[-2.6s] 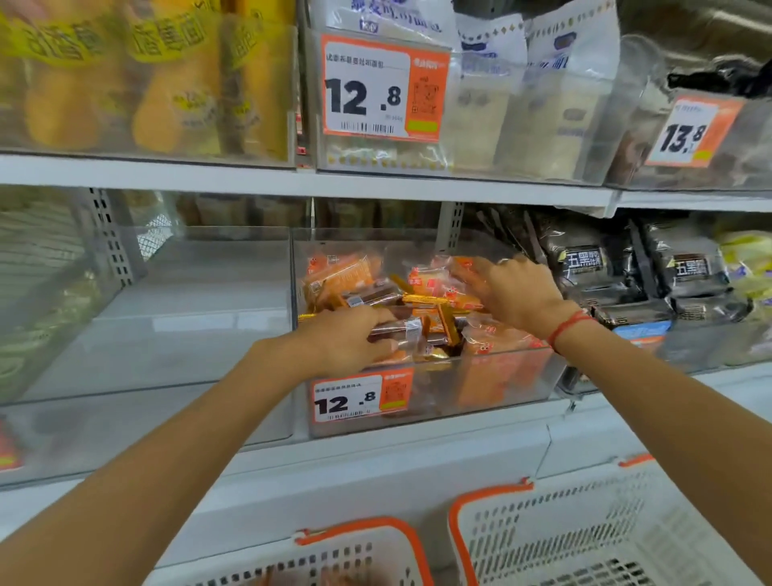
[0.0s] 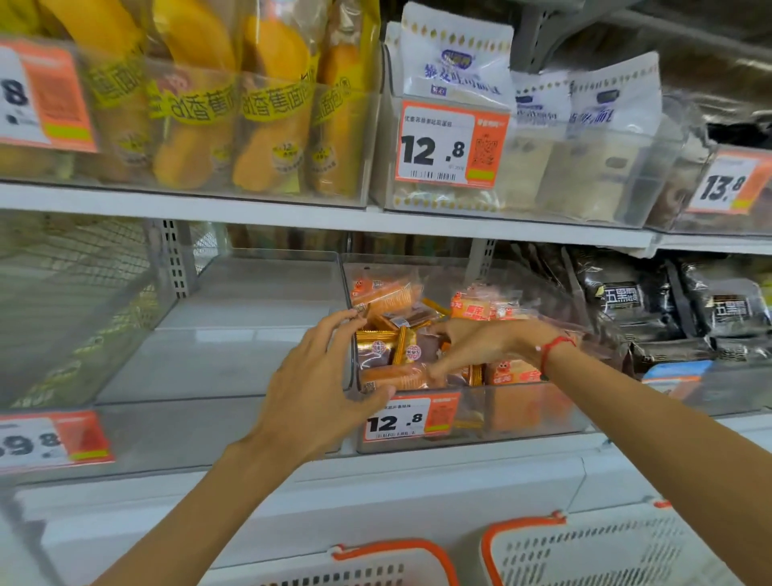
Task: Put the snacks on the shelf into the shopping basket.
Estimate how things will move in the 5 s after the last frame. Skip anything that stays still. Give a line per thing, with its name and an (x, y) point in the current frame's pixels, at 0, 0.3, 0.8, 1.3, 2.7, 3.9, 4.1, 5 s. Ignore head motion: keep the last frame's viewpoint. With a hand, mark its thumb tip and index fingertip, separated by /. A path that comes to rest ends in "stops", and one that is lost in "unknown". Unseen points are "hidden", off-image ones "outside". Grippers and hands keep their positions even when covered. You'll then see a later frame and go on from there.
bunch of orange and brown snack packets: (401, 360) (441, 345) (462, 358) (453, 355) hidden hidden hidden hidden
bunch of orange and brown snack packets: hidden hidden hidden hidden (460, 326) (455, 331) (458, 317) outside
left hand: (403, 386)/(371, 306) (451, 376)/(429, 294) (451, 378)/(435, 327) (455, 351)/(447, 304) (408, 338)/(436, 315) (421, 328)/(416, 314) (426, 315)/(427, 285) outside/(327, 523)
right hand: (426, 384)/(425, 357) (444, 379)/(437, 333) (503, 377)/(486, 331) (488, 358)/(491, 335) (482, 357)/(471, 355) (479, 352)/(478, 312) (494, 328)/(506, 298) outside/(380, 529)

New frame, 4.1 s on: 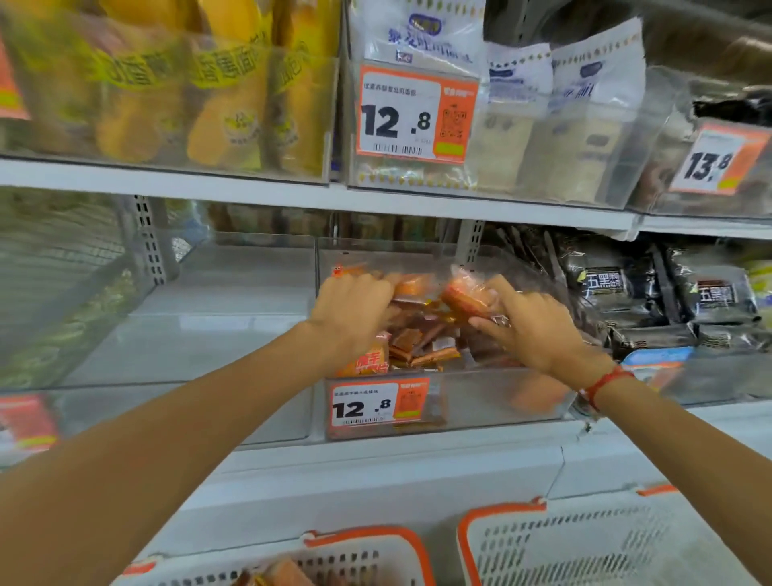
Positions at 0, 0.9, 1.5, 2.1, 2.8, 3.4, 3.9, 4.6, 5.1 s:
bunch of orange and brown snack packets: (432, 302) outside hidden hidden hidden hidden hidden hidden hidden
handful of brown and orange snack packets: hidden (355, 361) (389, 346) (380, 350) outside hidden hidden hidden hidden
bunch of orange snack packets: hidden (511, 368) (485, 331) (487, 334) (408, 530) hidden hidden hidden hidden
pair of orange snack packets: hidden (380, 305) (380, 305) (380, 305) (380, 305) (380, 305) (389, 305) (435, 285) (275, 571)
bunch of brown snack packets: hidden hidden hidden hidden hidden (397, 358) (419, 346) (480, 322) outside
left hand: (399, 299)/(401, 269) outside/(284, 512) (413, 360)/(406, 315) (404, 369)/(412, 340) outside/(198, 530) (319, 411)/(330, 372) (394, 321)/(390, 293) (409, 298)/(397, 292) outside
right hand: (471, 314)/(484, 283) outside/(344, 518) (483, 346)/(491, 298) (474, 341)/(491, 304) (359, 526)/(401, 416) (352, 484)/(341, 468) (440, 371)/(433, 336) (467, 342)/(454, 306) outside/(355, 550)

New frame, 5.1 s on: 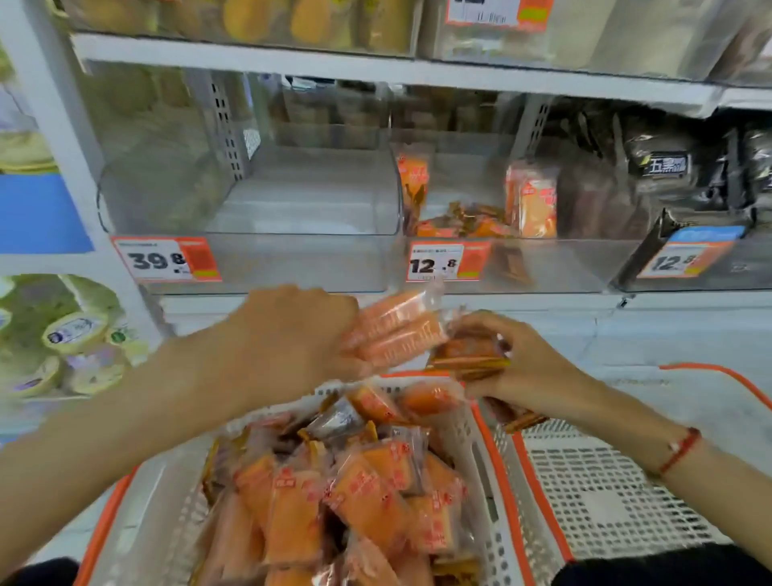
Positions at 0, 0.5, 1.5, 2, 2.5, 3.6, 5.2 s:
pair of orange snack packets: (396, 329) (314, 450) (314, 450) (314, 450) (314, 450) hidden hidden
bunch of brown snack packets: (473, 360) (413, 473) (413, 473) (413, 473) (413, 473) hidden hidden
brown snack packet: hidden (412, 206) (454, 202) (458, 171) (320, 356) hidden hidden
stack of orange snack packets: (532, 202) (532, 202) (531, 213) (541, 210) (495, 277) hidden hidden
handful of brown snack packets: hidden hidden (477, 211) (477, 211) (477, 211) (464, 211) (391, 473)
left hand: (380, 362)/(341, 340) (384, 327)/(386, 286) (430, 212)/(458, 200) (448, 193)/(481, 146) (302, 358)/(359, 321) (434, 155)/(440, 149) unknown
right hand: (457, 395)/(439, 335) (429, 385)/(415, 366) (541, 205)/(525, 166) (568, 205)/(554, 178) (517, 310)/(542, 265) (480, 211)/(468, 212) (393, 421)/(372, 408)

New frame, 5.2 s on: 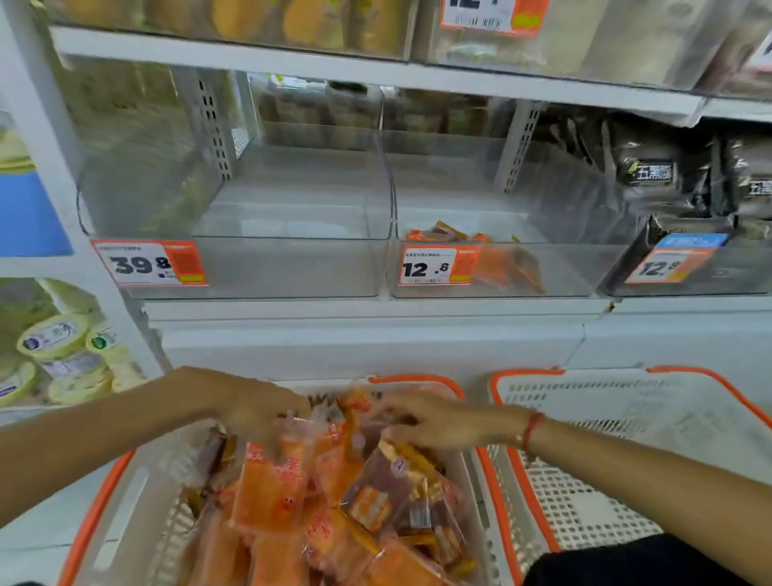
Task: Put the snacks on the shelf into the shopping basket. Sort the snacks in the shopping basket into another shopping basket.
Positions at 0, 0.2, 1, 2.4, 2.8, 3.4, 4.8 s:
orange snack packet: (428, 237) (428, 237) (430, 244) (308, 469) (294, 461) (276, 463) hidden
handful of orange and brown snack packets: (495, 260) (495, 260) (484, 260) (384, 456) (366, 453) (340, 445) (532, 472)
right hand: (385, 427)/(364, 414) (376, 424)/(357, 397) (487, 275)/(483, 250) (381, 429)/(373, 395) (347, 419)/(371, 381) (353, 440)/(343, 402) (514, 453)/(522, 433)

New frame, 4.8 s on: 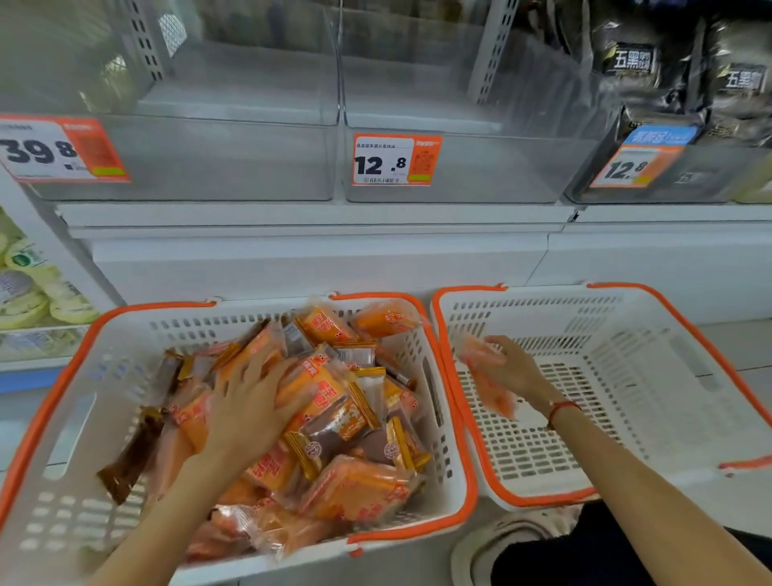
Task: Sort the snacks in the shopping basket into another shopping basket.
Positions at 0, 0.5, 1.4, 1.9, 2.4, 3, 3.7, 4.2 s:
handful of orange and brown snack packets: (489, 377) hidden hidden (477, 397) hidden hidden hidden hidden
pair of orange snack packets: (359, 321) (353, 319) (338, 298) (507, 352) (507, 456) stops
orange snack packet: (314, 387) (314, 387) (314, 387) (310, 383) (335, 346) (366, 478) (374, 384) (499, 341)
orange snack packet: hidden hidden hidden hidden hidden (267, 472) (257, 445) (392, 291)
left hand: (316, 387)/(294, 360) (307, 321)/(305, 320) (313, 297)/(304, 287) (297, 381)/(278, 337) (319, 344)/(317, 310) (294, 383)/(287, 340) (284, 438)/(262, 429) (363, 307)/(370, 277)
right hand: (473, 360)/(482, 343) (384, 322)/(391, 282) (352, 337)/(359, 281) (493, 351)/(513, 350) (362, 347)/(373, 306) (379, 486)/(375, 466) (372, 373)/(393, 342) (488, 342)/(509, 310)

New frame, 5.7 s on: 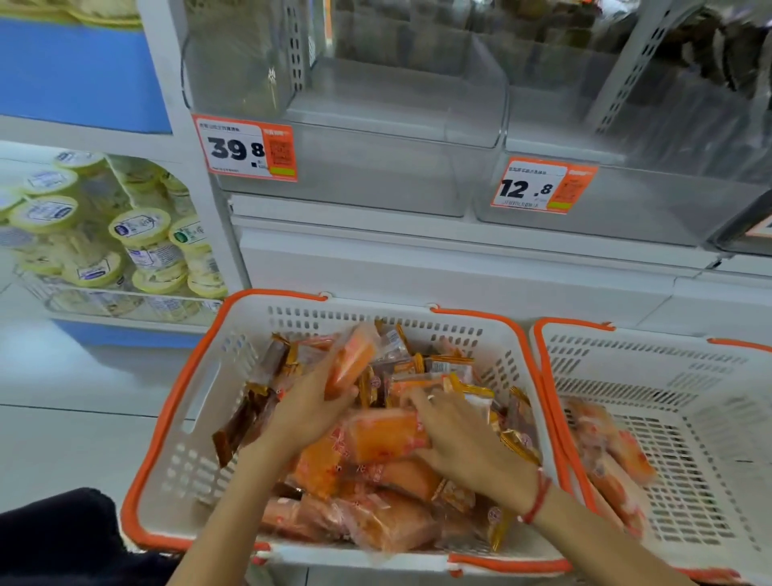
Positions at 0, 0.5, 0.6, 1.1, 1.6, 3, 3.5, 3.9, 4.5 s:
orange snack packet: (352, 359) (320, 335) (349, 333) (507, 320) (600, 440) hidden hidden hidden hidden
orange snack packet: (386, 435) (495, 384) (516, 373) (622, 324) (646, 462) hidden hidden hidden hidden
orange snack packet: hidden (412, 464) (412, 464) (412, 464) (412, 464) (507, 289) (626, 468) stops
handful of orange snack packets: hidden hidden hidden (320, 407) (320, 407) (323, 391) (329, 426) (312, 414) (332, 368)
orange snack packet: hidden hidden hidden hidden hidden (454, 457) (415, 429) (392, 437) (403, 435)
left hand: (356, 387)/(347, 336) (336, 357)/(330, 350) unknown

